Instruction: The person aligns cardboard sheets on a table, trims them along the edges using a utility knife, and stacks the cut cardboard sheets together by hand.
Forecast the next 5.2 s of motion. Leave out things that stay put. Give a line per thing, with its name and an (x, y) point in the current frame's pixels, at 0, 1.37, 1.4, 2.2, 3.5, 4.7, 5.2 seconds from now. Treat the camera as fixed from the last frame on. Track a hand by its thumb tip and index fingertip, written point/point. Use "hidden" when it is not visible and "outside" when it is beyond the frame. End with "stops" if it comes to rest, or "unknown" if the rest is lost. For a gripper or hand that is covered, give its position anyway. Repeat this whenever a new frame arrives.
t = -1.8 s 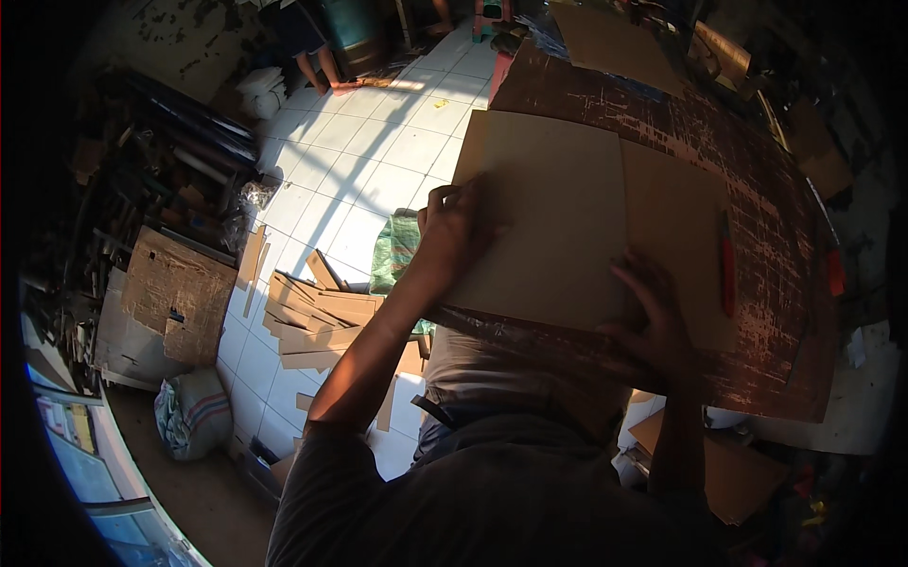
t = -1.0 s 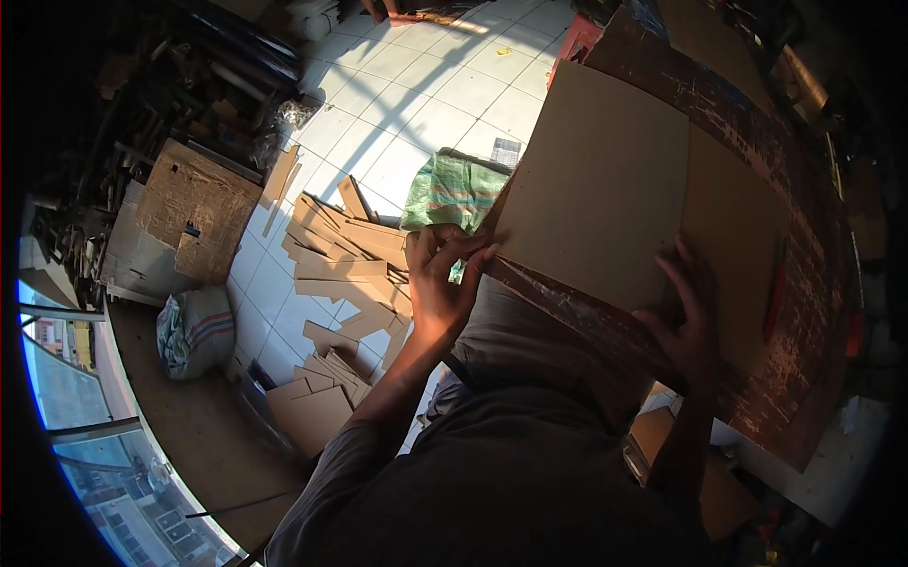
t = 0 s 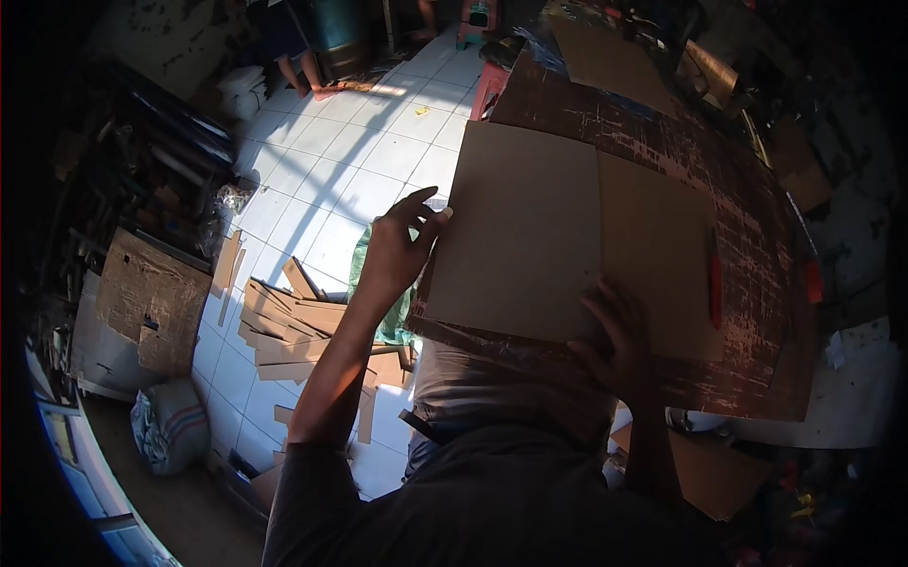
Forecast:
left hand: (444, 216)/(434, 196) (463, 145)/(461, 131) (463, 145)/(461, 131) (468, 143)/(467, 130) stops
right hand: (575, 341)/(590, 296) (565, 348)/(584, 299) (565, 349)/(584, 299) (566, 349)/(586, 299) (576, 340)/(592, 294) (575, 348)/(586, 315) (574, 348)/(585, 316)

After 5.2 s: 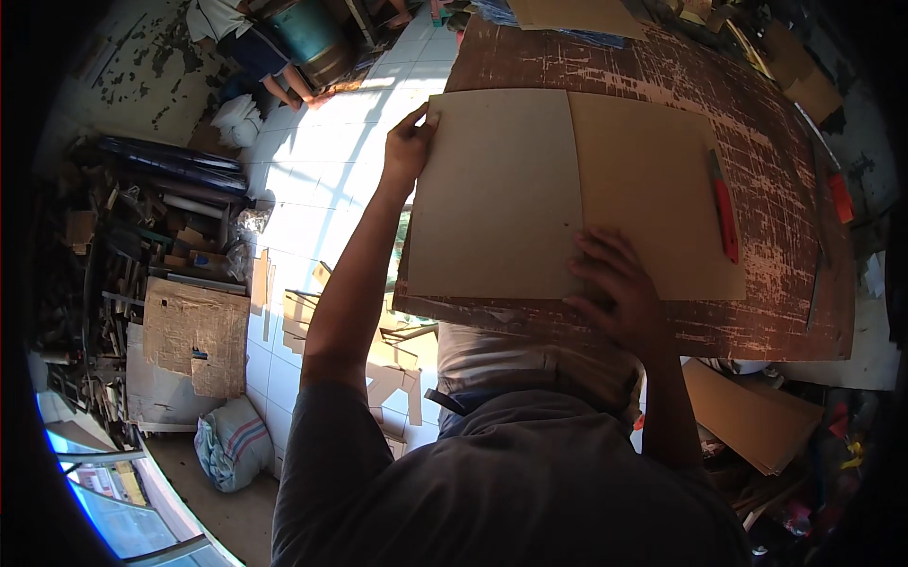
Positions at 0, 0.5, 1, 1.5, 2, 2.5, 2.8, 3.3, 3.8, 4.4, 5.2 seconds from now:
grey cardboard sheet: (498, 193) (500, 192) (499, 192) (499, 191) (498, 194) (497, 191) (496, 190) (497, 189) (498, 187) (482, 204) (482, 208)
large brown cardboard sheet: (654, 196) (654, 196) (654, 196) (654, 196) (654, 196) (654, 196) (654, 196) (654, 196) (657, 201) (635, 165) (631, 161)
left hand: (438, 118)/(431, 108) (419, 206)/(407, 184) (406, 279)/(400, 279) (401, 278)/(396, 282) (398, 285)/(400, 285) (385, 234)/(381, 225) (428, 137)/(420, 128) (433, 127)/(428, 115) (428, 126)/(428, 124) (394, 157)/(400, 154) (394, 163)/(381, 150)
right hand: (572, 303)/(578, 268) (575, 300)/(581, 263) (577, 299)/(581, 264) (571, 300)/(579, 265) (574, 298)/(580, 263) (575, 296)/(581, 262) (572, 298)/(579, 263) (570, 300)/(575, 267) (572, 300)/(576, 264) (593, 273)/(586, 251) (596, 271)/(588, 251)

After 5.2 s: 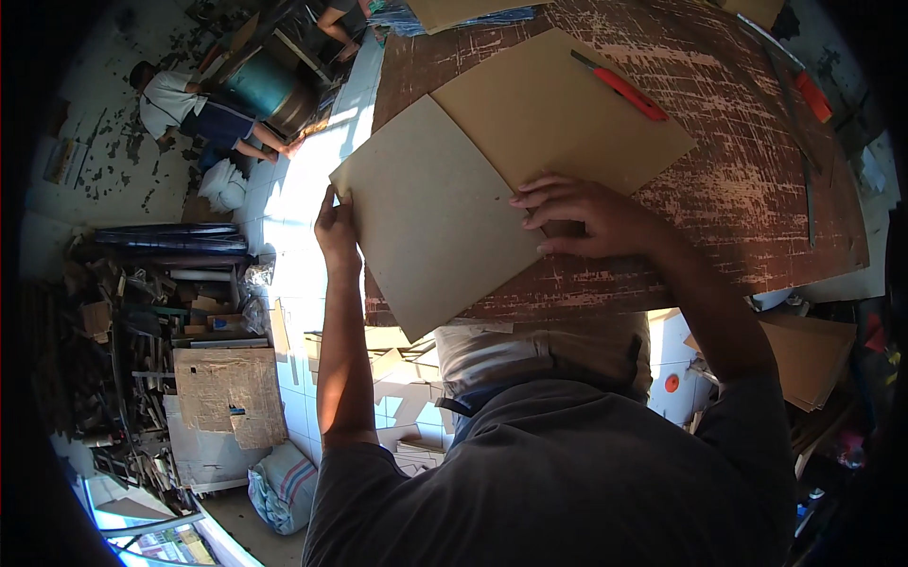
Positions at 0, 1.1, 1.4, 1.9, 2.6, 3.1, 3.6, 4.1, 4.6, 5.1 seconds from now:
grey cardboard sheet: (431, 214) (435, 213) (433, 213) (435, 213) (441, 213) stops
red utility knife: (623, 88) (623, 88) (623, 88) (623, 88) (614, 80) (528, 90) (452, 101) (450, 104) (479, 141) (534, 211)
left hand: (351, 194)/(340, 185) (353, 192)/(346, 181) (351, 194)/(326, 187) (452, 135)/(435, 123) (457, 138)/(438, 118) (454, 139)/(435, 115) (459, 140)/(436, 113) (461, 139)/(440, 114) (458, 138)/(437, 115) (453, 138)/(435, 115)
right hand: (549, 246)/(536, 228) (557, 256)/(540, 225) (552, 257)/(538, 225) (546, 253)/(537, 228) (623, 93)/(636, 75) (541, 94)/(541, 103) (458, 106)/(455, 92) (459, 108)/(454, 95) (500, 160)/(494, 141) (562, 251)/(553, 206)

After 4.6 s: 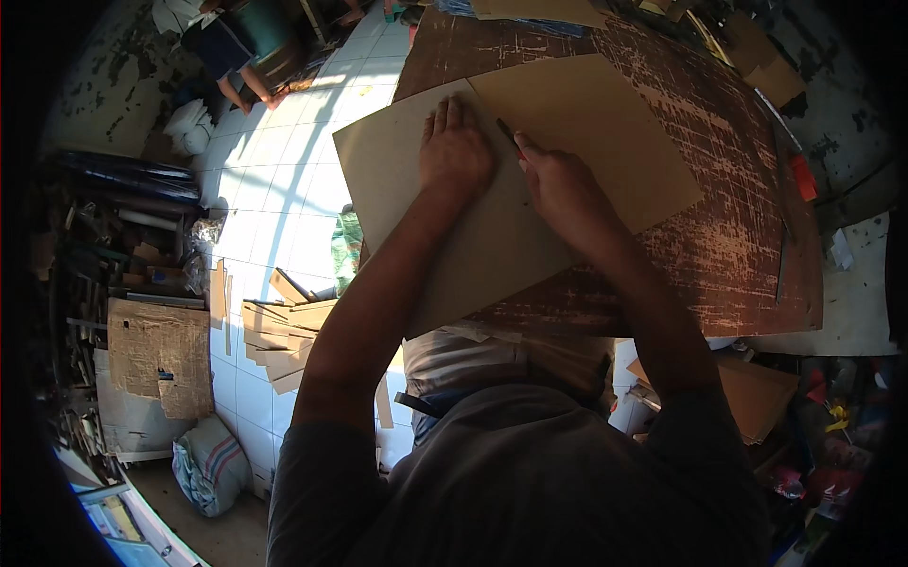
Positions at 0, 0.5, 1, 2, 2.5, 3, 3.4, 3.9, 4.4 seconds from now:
red utility knife: (515, 140) (561, 224) (588, 281) (597, 203) (495, 85) (481, 90) (499, 117) (574, 252) (611, 279)
right hand: (527, 164)/(523, 144) (574, 268)/(573, 222) (597, 340)/(596, 282) (611, 228)/(605, 192) (500, 94)/(497, 80) (487, 101)/(485, 87) (509, 135)/(507, 117) (587, 302)/(587, 251) (623, 318)/(621, 275)

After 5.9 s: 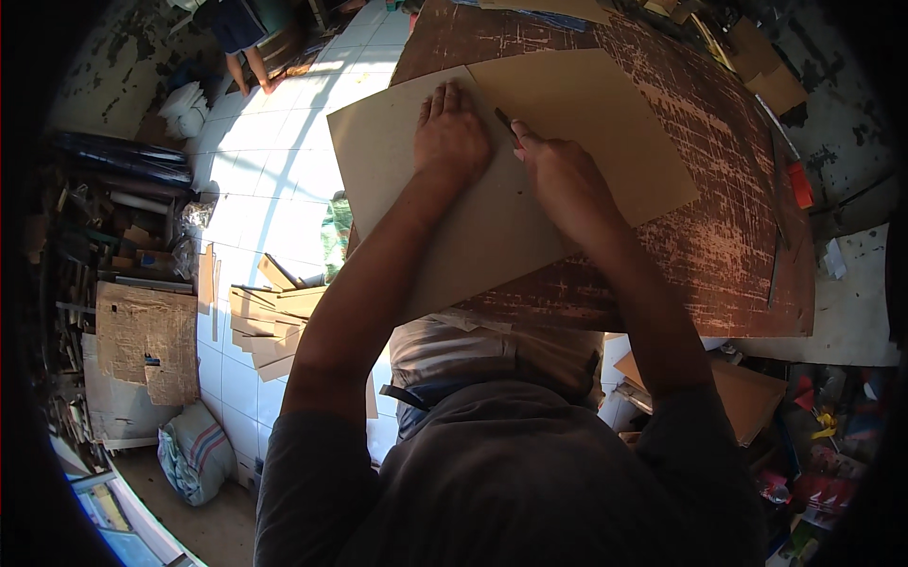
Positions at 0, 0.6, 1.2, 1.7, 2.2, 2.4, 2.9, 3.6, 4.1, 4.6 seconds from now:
red utility knife: (512, 129) (587, 289) (584, 170) (487, 75) (477, 77) (485, 86) (557, 220) (616, 227) (490, 74) (476, 74)
right hand: (523, 148)/(521, 127) (600, 347)/(600, 293) (592, 189)/(588, 160) (489, 81)/(489, 67) (485, 85)/(482, 70) (495, 101)/(493, 84) (575, 268)/(568, 221) (628, 264)/(627, 221) (496, 84)/(495, 68) (485, 83)/(482, 72)

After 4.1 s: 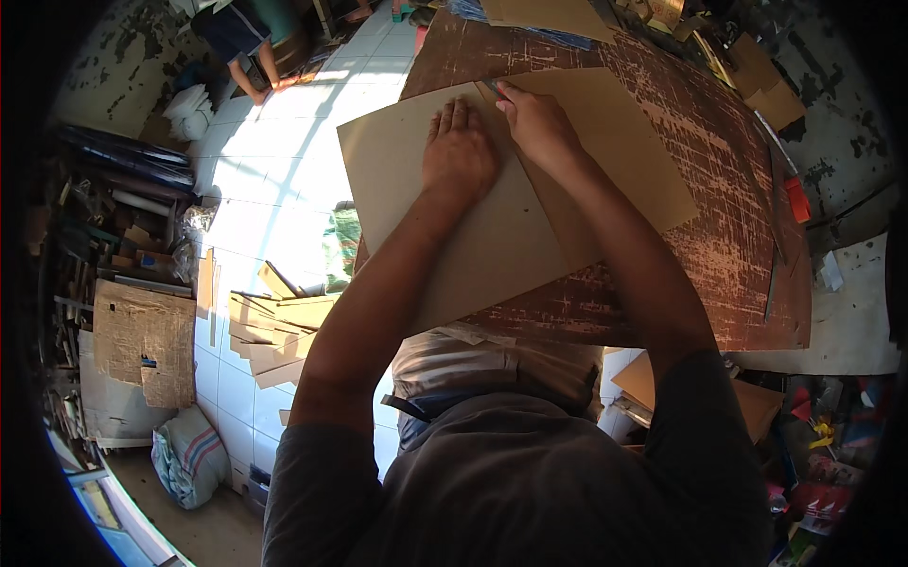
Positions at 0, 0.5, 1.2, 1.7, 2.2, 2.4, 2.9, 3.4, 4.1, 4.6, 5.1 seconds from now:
red utility knife: (498, 91) (484, 91) (555, 227) (604, 313) (516, 100) (492, 87) (484, 91) (532, 177) (617, 233) (498, 91) (487, 90)
right hand: (504, 101)/(503, 85) (493, 100)/(490, 88) (574, 275)/(568, 227) (619, 345)/(619, 299) (523, 115)/(522, 95) (497, 96)/(497, 81) (496, 97)/(492, 91) (554, 213)/(546, 178) (621, 271)/(621, 230) (501, 100)/(499, 83) (495, 102)/(492, 89)

